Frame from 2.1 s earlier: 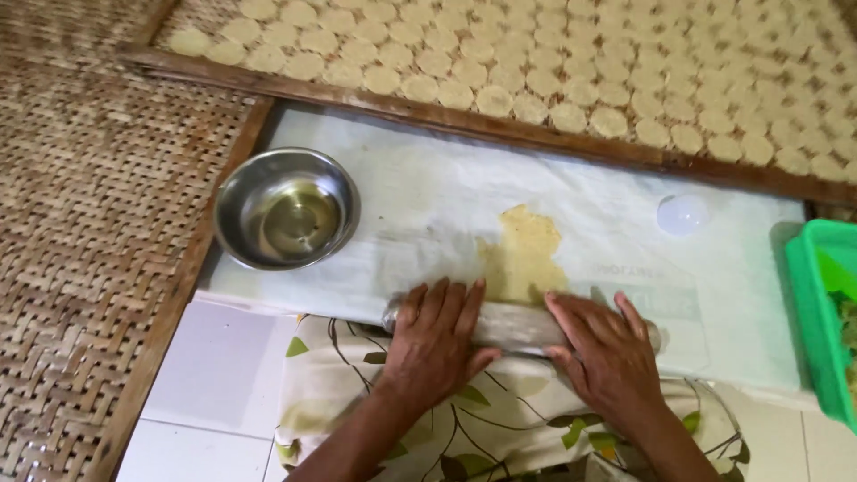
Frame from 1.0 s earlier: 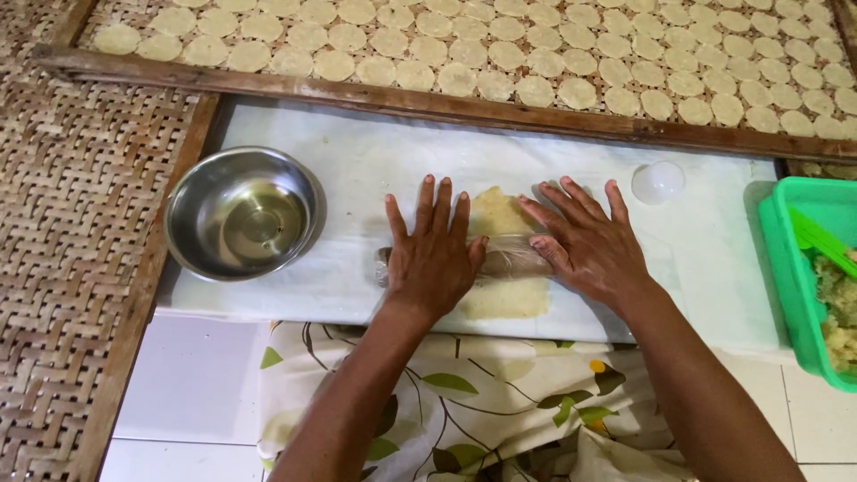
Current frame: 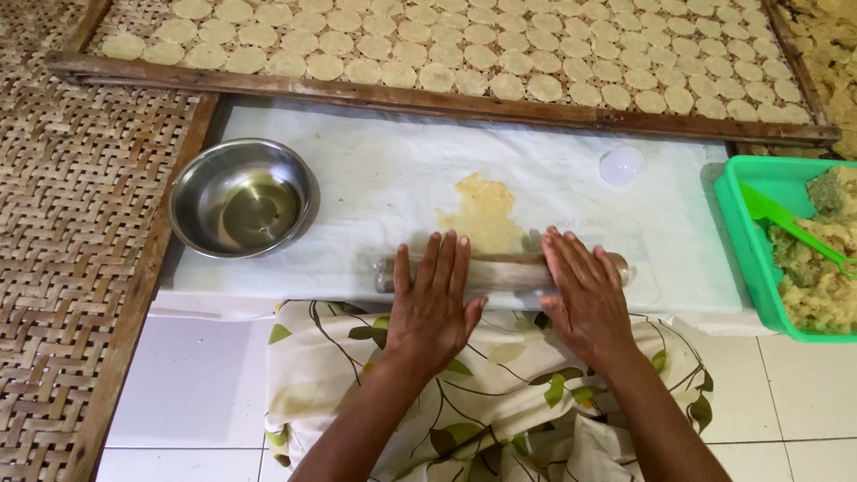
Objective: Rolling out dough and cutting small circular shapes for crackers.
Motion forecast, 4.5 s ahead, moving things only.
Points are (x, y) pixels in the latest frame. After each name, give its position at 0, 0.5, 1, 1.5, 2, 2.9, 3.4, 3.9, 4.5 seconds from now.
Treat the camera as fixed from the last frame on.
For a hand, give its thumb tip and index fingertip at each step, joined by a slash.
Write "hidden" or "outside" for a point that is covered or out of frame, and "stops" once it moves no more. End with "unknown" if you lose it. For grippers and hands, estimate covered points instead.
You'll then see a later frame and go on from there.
plastic-wrapped wooden rolling pin: (502, 272) (502, 242) (492, 221) (493, 251) (488, 274) (492, 275) (494, 278) (495, 284) (492, 261)
flattened piece of yellow dough: (482, 233) (482, 233) (482, 233) (482, 233) (482, 233) (488, 236) (480, 249) (486, 250) (486, 250)
left hand: (482, 299)/(461, 240) (478, 230)/(462, 176) (473, 189)/(457, 139) (464, 251)/(441, 201) (460, 291)/(447, 234) (466, 292)/(452, 239) (468, 296)/(453, 243) (458, 305)/(457, 250) (463, 269)/(451, 212)
right hand: (543, 297)/(547, 238) (527, 227)/(532, 185) (515, 194)/(507, 162) (506, 262)/(518, 209) (529, 238)/(518, 204) (485, 201)/(491, 195) (498, 248)/(487, 233) (526, 317)/(512, 256) (527, 278)/(523, 230)

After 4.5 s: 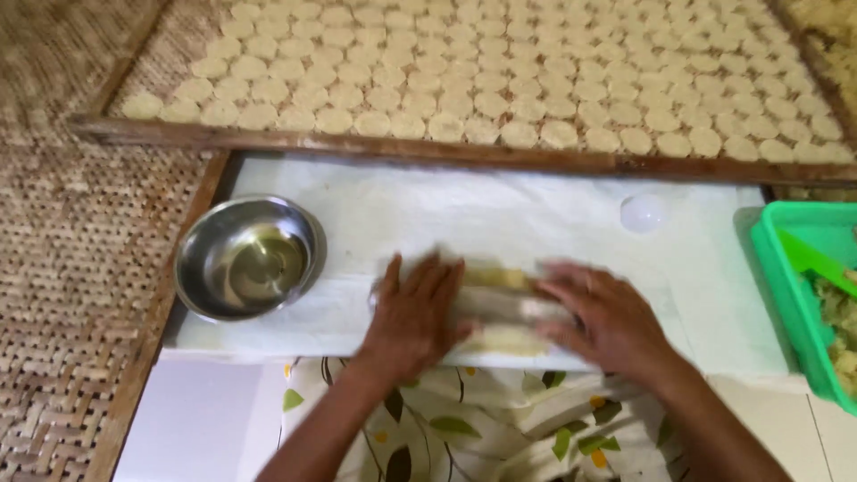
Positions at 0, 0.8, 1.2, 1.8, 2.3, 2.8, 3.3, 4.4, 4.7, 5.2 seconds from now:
plastic-wrapped wooden rolling pin: (503, 307) (499, 308) (498, 277) (492, 292) (496, 318) (493, 272) (493, 246) (492, 294) (493, 303) (496, 316)
left hand: (473, 316)/(458, 256) (467, 310)/(439, 259) (454, 248)/(443, 202) (454, 274)/(430, 236) (458, 324)/(431, 272) (454, 238)/(447, 187) (449, 200)/(447, 138) (453, 289)/(426, 243) (454, 315)/(428, 261) (462, 339)/(426, 281)
right hand: (541, 324)/(535, 272) (551, 300)/(545, 258) (535, 244)/(523, 217) (540, 265)/(524, 238) (540, 326)/(546, 274) (524, 239)/(518, 199) (515, 200)/(510, 161) (523, 283)/(518, 247) (526, 314)/(524, 267) (525, 343)/(530, 288)

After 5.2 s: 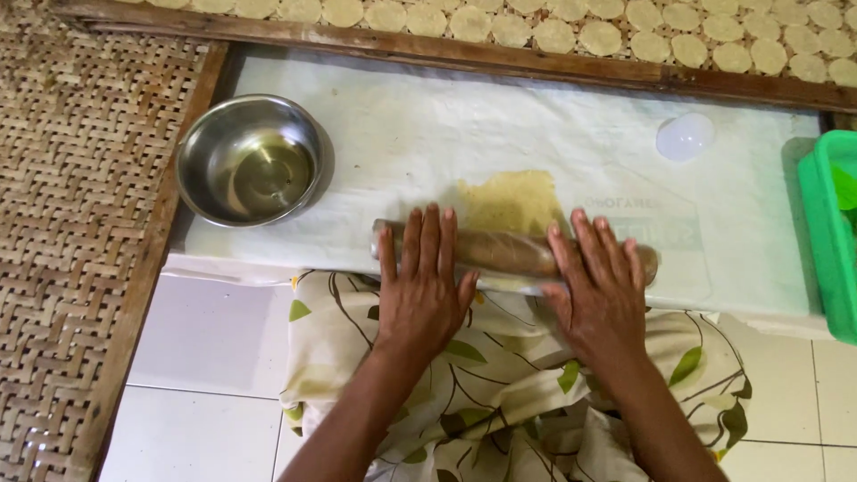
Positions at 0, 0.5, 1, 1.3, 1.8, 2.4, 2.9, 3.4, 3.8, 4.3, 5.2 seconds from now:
plastic-wrapped wooden rolling pin: (514, 253) (518, 201) (515, 160) (514, 180) (516, 234) (518, 266) (515, 190) (497, 190) (497, 199) (494, 207) (516, 226)
left hand: (477, 273)/(445, 211) (478, 181)/(461, 121) (483, 105)/(478, 33) (487, 148)/(475, 82) (477, 240)/(462, 190) (479, 287)/(479, 225) (453, 237)/(434, 161) (439, 237)/(417, 165) (444, 244)/(429, 173) (443, 249)/(428, 179) (485, 187)/(467, 138)
right hand: (542, 282)/(555, 227) (551, 175)/(547, 131) (554, 108)/(554, 59) (540, 149)/(538, 108) (550, 241)/(558, 192) (531, 325)/(557, 256) (516, 304)/(522, 286) (524, 249)/(534, 237) (531, 243)/(524, 230) (563, 250)/(546, 225) (562, 183)/(554, 155)

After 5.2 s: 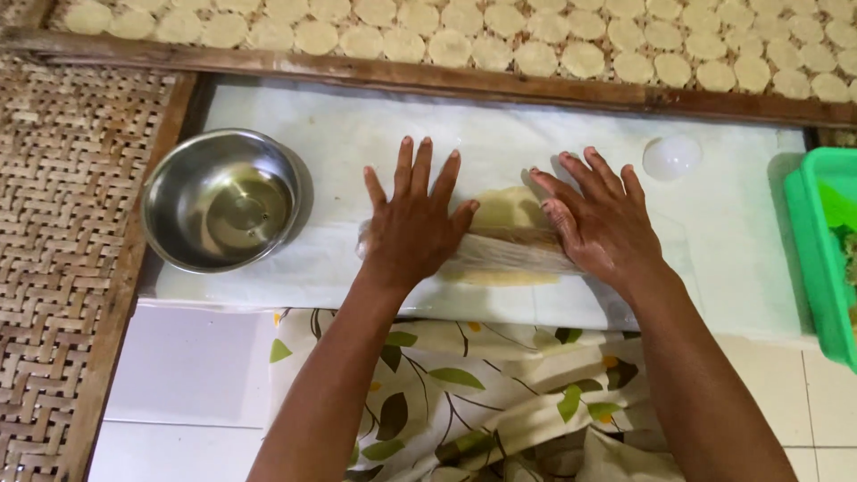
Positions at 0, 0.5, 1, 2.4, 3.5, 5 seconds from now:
plastic-wrapped wooden rolling pin: (503, 249) (499, 282) (497, 245) (500, 266) (513, 232) (450, 190)
left hand: (471, 210)/(451, 161) (457, 273)/(437, 223) (456, 196)/(451, 134) (469, 249)/(451, 186) (485, 200)/(471, 140) (397, 242)/(372, 167)
right hand: (549, 206)/(540, 176) (556, 260)/(548, 222) (547, 188)/(538, 148) (548, 236)/(551, 192) (545, 190)/(542, 146) (503, 305)/(509, 285)

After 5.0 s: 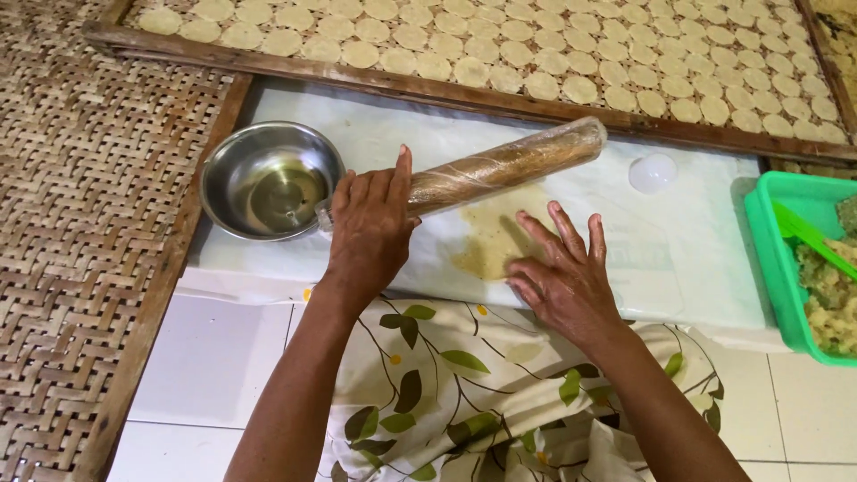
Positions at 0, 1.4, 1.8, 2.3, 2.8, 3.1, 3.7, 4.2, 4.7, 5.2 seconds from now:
plastic-wrapped wooden rolling pin: (469, 177) (501, 203) (511, 266) (502, 242) (509, 237) (505, 254) (509, 295) (525, 269) (520, 239) (514, 234)
left hand: (417, 225)/(405, 152) (444, 249)/(434, 175) (471, 288)/(476, 226) (469, 213)/(449, 177) (473, 206)/(458, 157) (470, 231)/(447, 195) (468, 308)/(459, 243) (478, 288)/(487, 223) (488, 220)/(470, 165) (468, 205)/(456, 155)
right hand: (508, 289)/(513, 271) (540, 254)/(513, 237) (565, 253)/(552, 233) (552, 215)/(535, 195) (548, 202)/(533, 174) (552, 227)/(537, 202) (542, 308)/(555, 245) (564, 301)/(564, 248) (551, 214)/(544, 178) (533, 215)/(522, 184)

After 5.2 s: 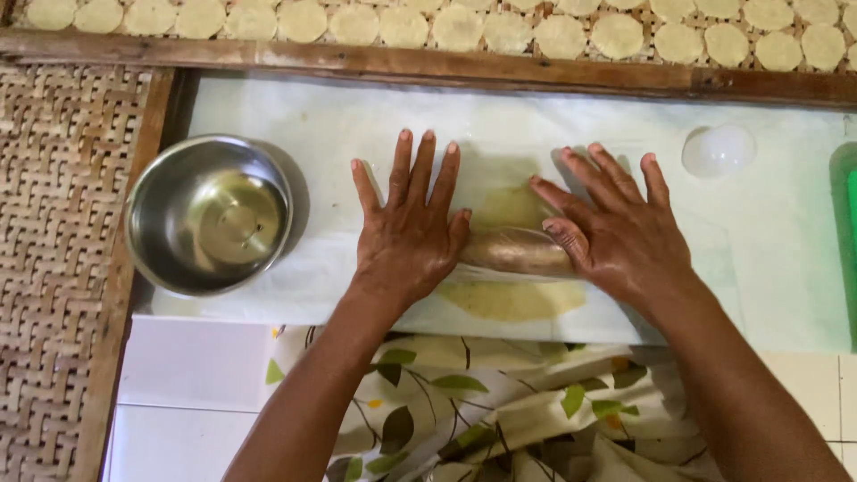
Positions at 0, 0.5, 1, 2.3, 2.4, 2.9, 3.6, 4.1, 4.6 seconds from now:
plastic-wrapped wooden rolling pin: (522, 252) (506, 289) (505, 322) (513, 231) (516, 245) (533, 281) (541, 319) (539, 230) (537, 251)
left hand: (464, 216)/(448, 150) (444, 285)/(421, 226) (449, 342)/(423, 278) (476, 197)/(458, 129) (477, 218)/(453, 157) (493, 292)/(470, 228) (503, 368)/(488, 302) (505, 202)/(490, 134) (494, 239)/(473, 186)
right hand: (548, 227)/(537, 179) (538, 282)/(528, 230) (541, 343)/(534, 289) (540, 196)/(537, 147) (547, 217)/(540, 170) (581, 290)/(578, 237) (590, 385)/(600, 316) (580, 197)/(582, 147) (567, 244)/(555, 198)

